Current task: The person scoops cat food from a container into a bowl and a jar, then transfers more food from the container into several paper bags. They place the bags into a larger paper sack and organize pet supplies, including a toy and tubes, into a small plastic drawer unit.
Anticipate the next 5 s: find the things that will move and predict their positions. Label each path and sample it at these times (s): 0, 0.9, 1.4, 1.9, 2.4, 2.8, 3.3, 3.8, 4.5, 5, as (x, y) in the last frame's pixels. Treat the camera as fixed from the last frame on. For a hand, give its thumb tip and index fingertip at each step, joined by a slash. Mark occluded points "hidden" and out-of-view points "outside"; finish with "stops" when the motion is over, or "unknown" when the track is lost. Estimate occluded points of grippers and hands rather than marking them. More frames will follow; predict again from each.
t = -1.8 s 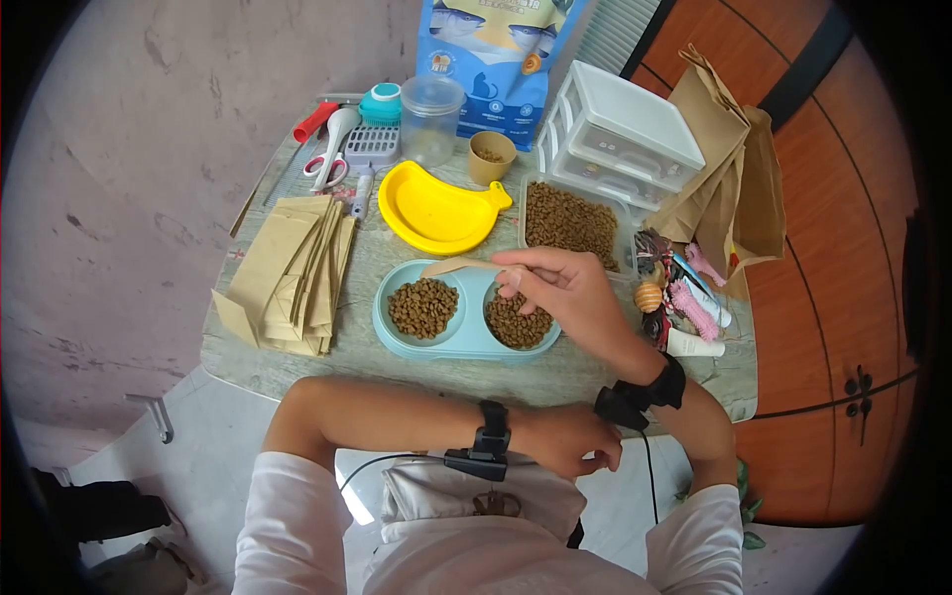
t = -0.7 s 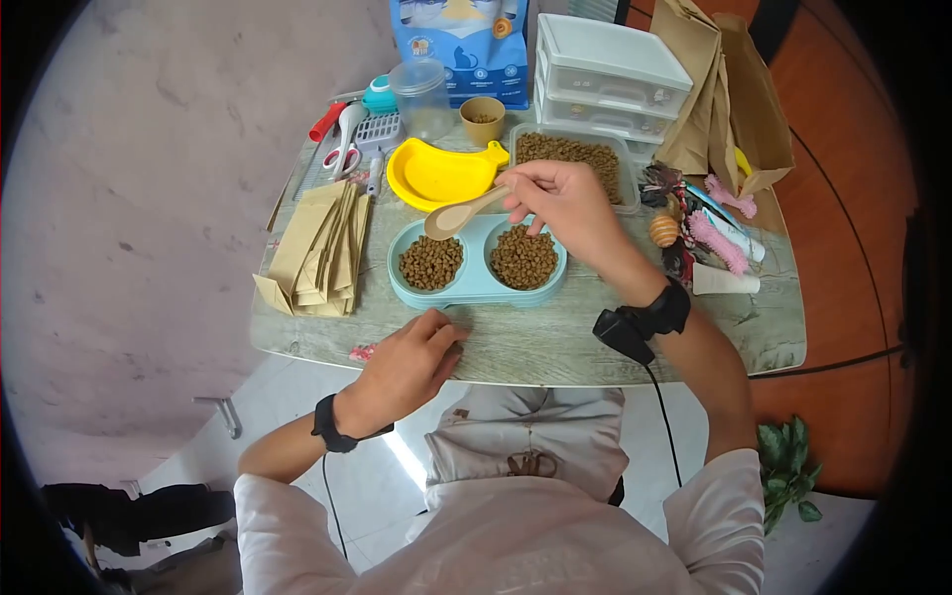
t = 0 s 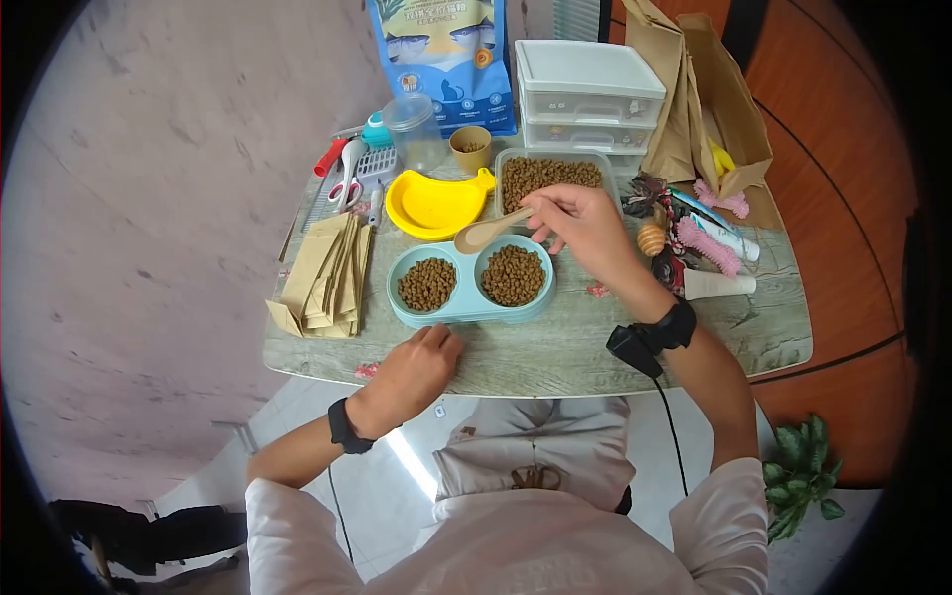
wooden spoon: (494, 228) (604, 167) (592, 172) (590, 184) (591, 188) (590, 185) (580, 168) (580, 164) (550, 167) (439, 246)
left hand: (453, 359)/(450, 353) (484, 329)/(493, 324) (589, 478)/(593, 471) (573, 475)/(572, 469) (568, 467)/(572, 462) (611, 445)/(618, 436) (633, 373)/(635, 377) (629, 302)/(614, 331) (632, 339)/(611, 364) (628, 351)/(600, 369)
right hand: (536, 201)/(523, 203) (623, 159)/(623, 154) (607, 166)/(607, 162) (612, 169)/(602, 171) (612, 174)/(601, 176) (611, 169)/(601, 172) (607, 138)/(597, 148) (604, 128)/(596, 140) (573, 128)/(565, 140) (460, 208)/(456, 221)

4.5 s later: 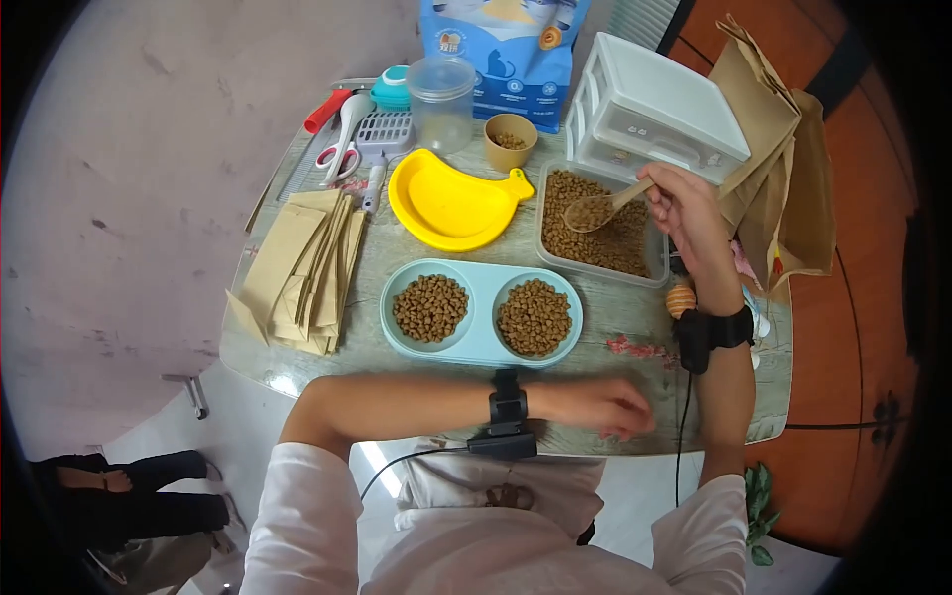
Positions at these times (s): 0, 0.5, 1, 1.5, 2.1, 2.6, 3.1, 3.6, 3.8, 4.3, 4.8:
wooden spoon: (611, 202) (463, 277) (445, 263) (463, 294) (623, 196) (635, 217) (634, 224) (634, 216) (643, 211) (648, 213) (628, 207)
left hand: (653, 422)/(623, 438) (647, 435)/(611, 442) stops
right hand: (653, 167)/(637, 175) (505, 239)/(491, 249) (499, 258)/(483, 247) (510, 262)/(497, 263) (668, 185)/(656, 182) (666, 209)/(654, 206) (665, 213)/(649, 209) (680, 210)/(664, 207) (690, 209)/(672, 204) (694, 207)/(679, 205) (679, 197)/(661, 195)

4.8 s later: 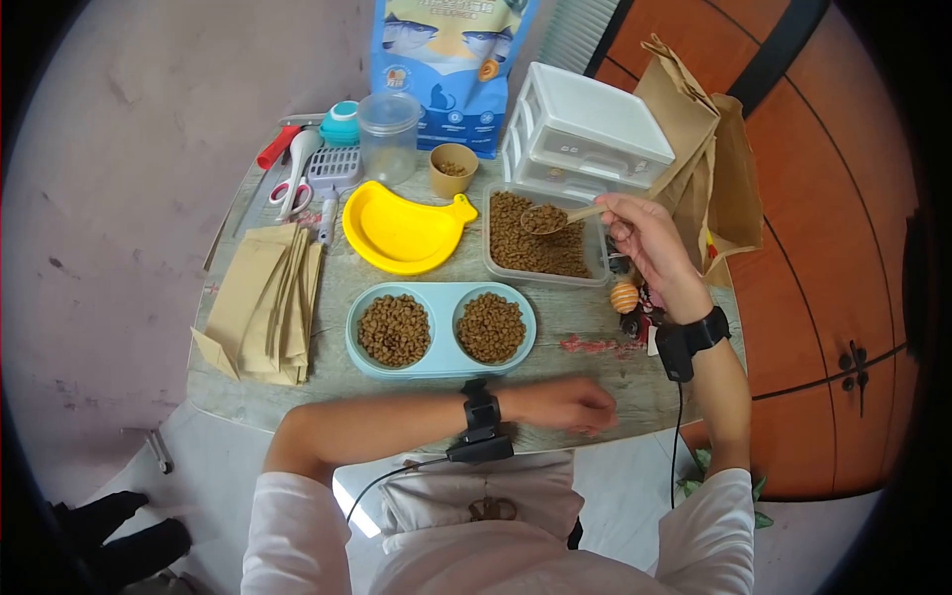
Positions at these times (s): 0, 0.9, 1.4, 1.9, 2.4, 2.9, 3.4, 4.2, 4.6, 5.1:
wooden spoon: (565, 217) (422, 278) (409, 310) (419, 296) (412, 299) (421, 288) (476, 249) (574, 243) stops
left hand: (616, 418)/(585, 433) (611, 425)/(585, 434) (614, 424)/(590, 434) (614, 427)/(593, 432) (615, 424)/(592, 433) (614, 424)/(591, 434) (614, 424)/(585, 434) (505, 386)/(542, 314) (454, 380)/(483, 285) (436, 397)/(461, 311)
right hand: (611, 202)/(594, 203) (463, 269)/(447, 264) (444, 271)/(435, 278) (453, 262)/(445, 269) (447, 262)/(437, 267) (472, 286)/(449, 273) (535, 228)/(517, 223) (610, 237)/(607, 234) (572, 210)/(582, 173) (393, 290)/(388, 198)

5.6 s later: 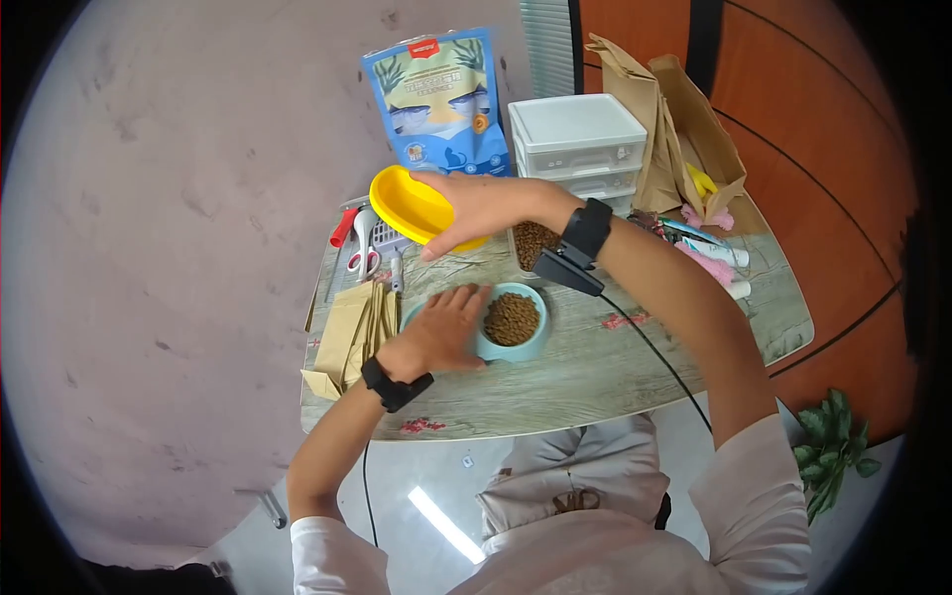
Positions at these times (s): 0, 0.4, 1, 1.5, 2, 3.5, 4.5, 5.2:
wooden spoon: (592, 236) (592, 236) (592, 236) (592, 236) (592, 236) (584, 237) (585, 229) (525, 254)
light blue double pet bowl: (474, 324) (470, 298) (449, 260) stops
yellow banana-shaped dish: (424, 211) (489, 253) (478, 354) (463, 326) stops
left hand: (479, 365)/(488, 284) (454, 323)/(467, 260) (449, 297)/(458, 224) (452, 268)/(461, 207) (619, 485)/(634, 481) (620, 355)/(627, 360) stops
right hand: (435, 262)/(418, 177) (529, 311)/(488, 212) (511, 394)/(465, 337) (481, 370)/(446, 315) (471, 359)/(445, 300) (603, 215)/(612, 233) (616, 207)/(620, 230) (558, 219)/(567, 243)

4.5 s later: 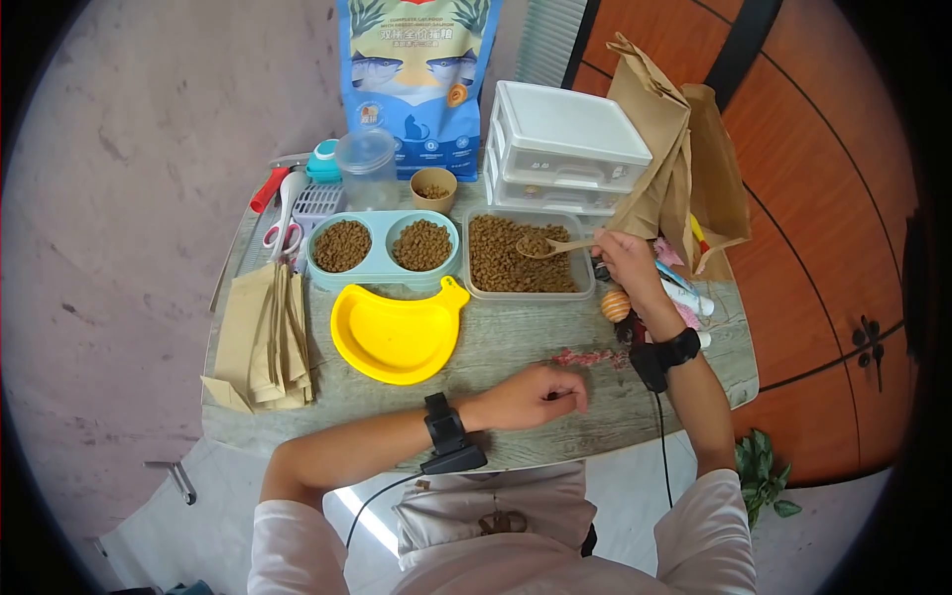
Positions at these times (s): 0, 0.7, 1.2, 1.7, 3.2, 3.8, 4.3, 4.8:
wooden spoon: (555, 247) (483, 270) (419, 320) (418, 309) (556, 250) (554, 252) (549, 247) (502, 249)
left hand: (577, 403)/(582, 409) (575, 408)/(580, 412) (566, 429)/(566, 436) (570, 433)/(567, 438) (578, 428)/(556, 431) stops
right hand: (597, 231)/(594, 257) (536, 237)/(537, 266) (447, 296)/(467, 302) (456, 290)/(475, 283) (578, 231)/(582, 246) (581, 234)/(579, 253) (591, 227)/(585, 247) (552, 217)/(548, 243)

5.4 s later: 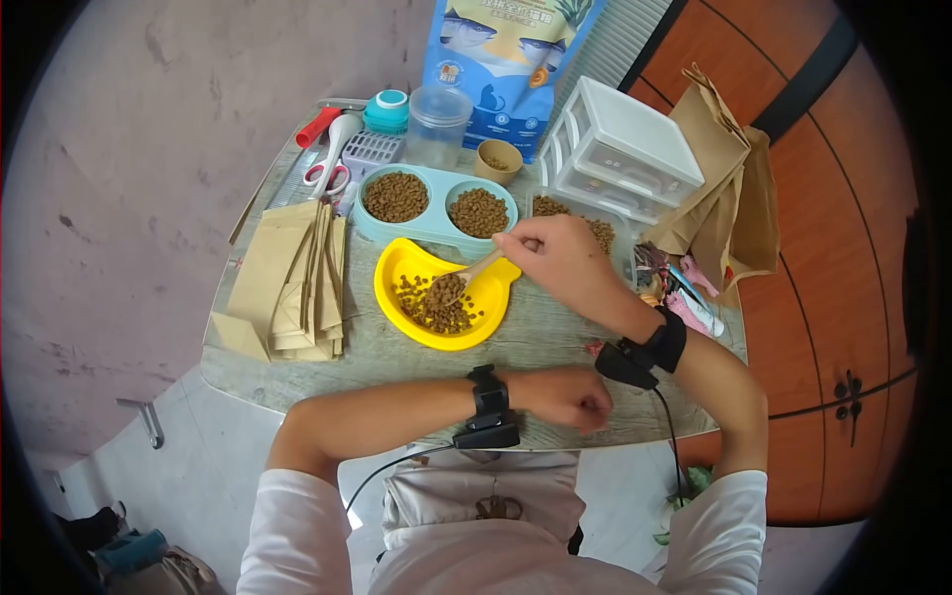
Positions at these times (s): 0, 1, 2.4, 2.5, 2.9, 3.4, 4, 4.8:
wooden spoon: (467, 275) (618, 225) (590, 237) (589, 237) (595, 239) (597, 232) (524, 255) (508, 271)
left hand: (604, 424)/(577, 421) (607, 422)/(589, 421) (597, 342)/(607, 303) (600, 346)/(612, 307) (606, 362)/(624, 354) (621, 365)/(596, 384) (613, 414)/(580, 404) (612, 418)/(580, 404)
right hand: (502, 241)/(515, 249) (653, 214)/(657, 215) (610, 221)/(616, 244) (609, 222)/(613, 244) (615, 221)/(613, 243) (635, 218)/(629, 238) (571, 221)/(573, 246) (550, 252)/(560, 253)

